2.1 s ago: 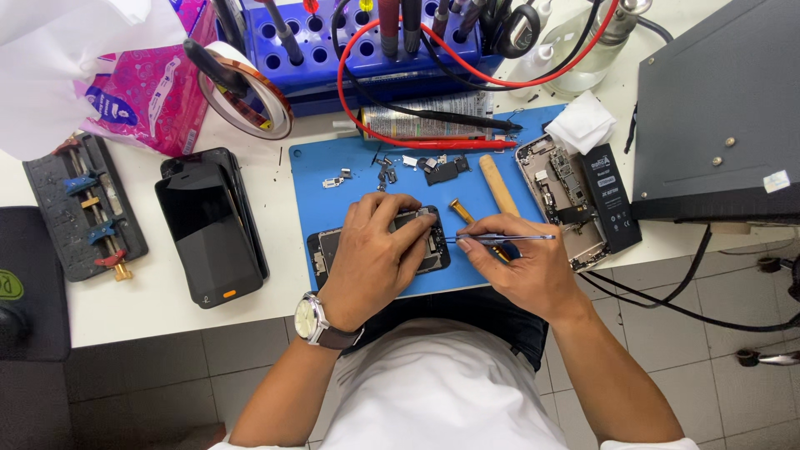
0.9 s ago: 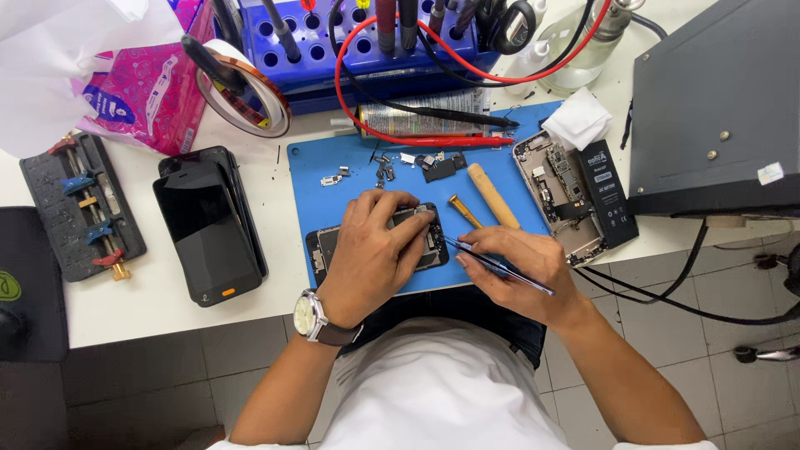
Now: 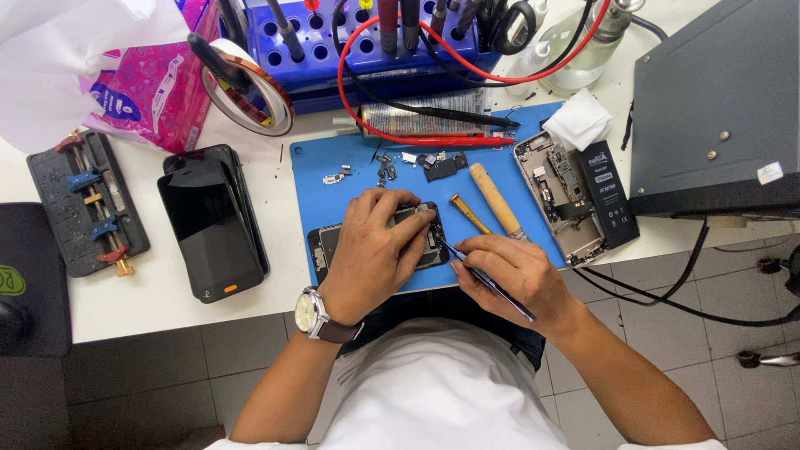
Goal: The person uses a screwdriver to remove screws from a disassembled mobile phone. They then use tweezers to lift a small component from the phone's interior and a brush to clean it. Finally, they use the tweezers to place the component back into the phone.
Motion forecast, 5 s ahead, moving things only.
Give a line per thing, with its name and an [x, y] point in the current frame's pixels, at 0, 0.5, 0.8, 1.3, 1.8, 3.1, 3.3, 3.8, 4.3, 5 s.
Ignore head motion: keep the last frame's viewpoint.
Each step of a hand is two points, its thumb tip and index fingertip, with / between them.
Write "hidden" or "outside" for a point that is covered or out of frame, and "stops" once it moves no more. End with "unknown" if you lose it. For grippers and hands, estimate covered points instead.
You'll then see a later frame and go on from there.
blue metal tweezers: [488, 280] [482, 290] [480, 290] [476, 291] [475, 292] [470, 294] stops

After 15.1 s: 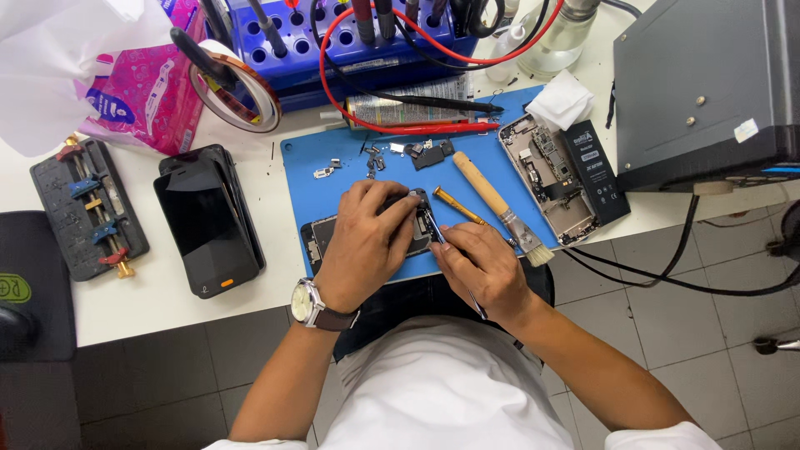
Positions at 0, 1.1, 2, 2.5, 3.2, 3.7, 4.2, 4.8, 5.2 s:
blue metal tweezers: [455, 262] [460, 263] [459, 265] [469, 264] [465, 262] [464, 260] [464, 262] [494, 249] [498, 249]
tiny silver phone component: [414, 194] [413, 195] [413, 196] [413, 195] [412, 195] [412, 195] [412, 196] [415, 192] [432, 204]
right hand: [436, 243]/[441, 249] [432, 244]/[443, 247] [431, 243]/[442, 248] [438, 243]/[450, 248] [435, 243]/[445, 249] [437, 241]/[446, 248] [438, 240]/[447, 248] [456, 234]/[473, 238] [458, 240]/[474, 232]

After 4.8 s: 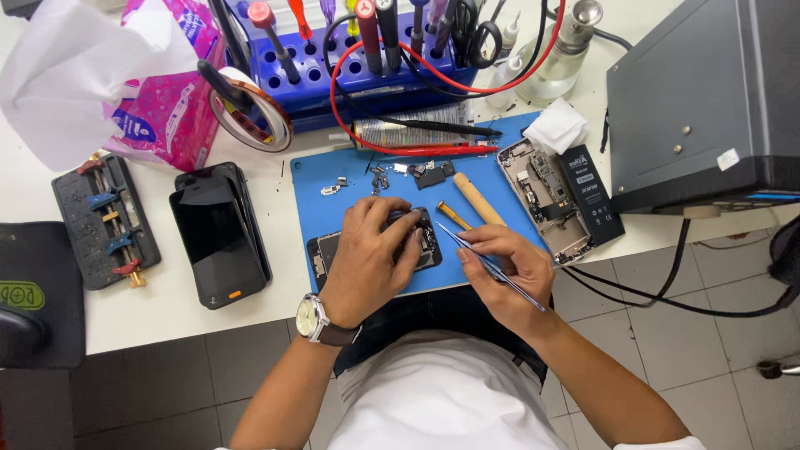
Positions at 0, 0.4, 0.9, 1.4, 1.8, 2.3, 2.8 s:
blue metal tweezers: [491, 266] [495, 266] [565, 253] [506, 235] [489, 230] [459, 228] [479, 216]
tiny silver phone component: [416, 210] [433, 223] hidden hidden hidden [371, 193] [371, 193]
left hand: [416, 232]/[421, 218] [438, 228]/[437, 225] [364, 208]/[366, 232] [368, 207]/[372, 197] [351, 219]/[366, 192] [396, 270]/[377, 214] [388, 271]/[376, 220]
right hand: [455, 251]/[471, 256] [457, 257]/[472, 250] [525, 253]/[537, 231] [469, 228]/[467, 211] [451, 220]/[447, 212] [441, 240]/[430, 209] [490, 222]/[456, 195]

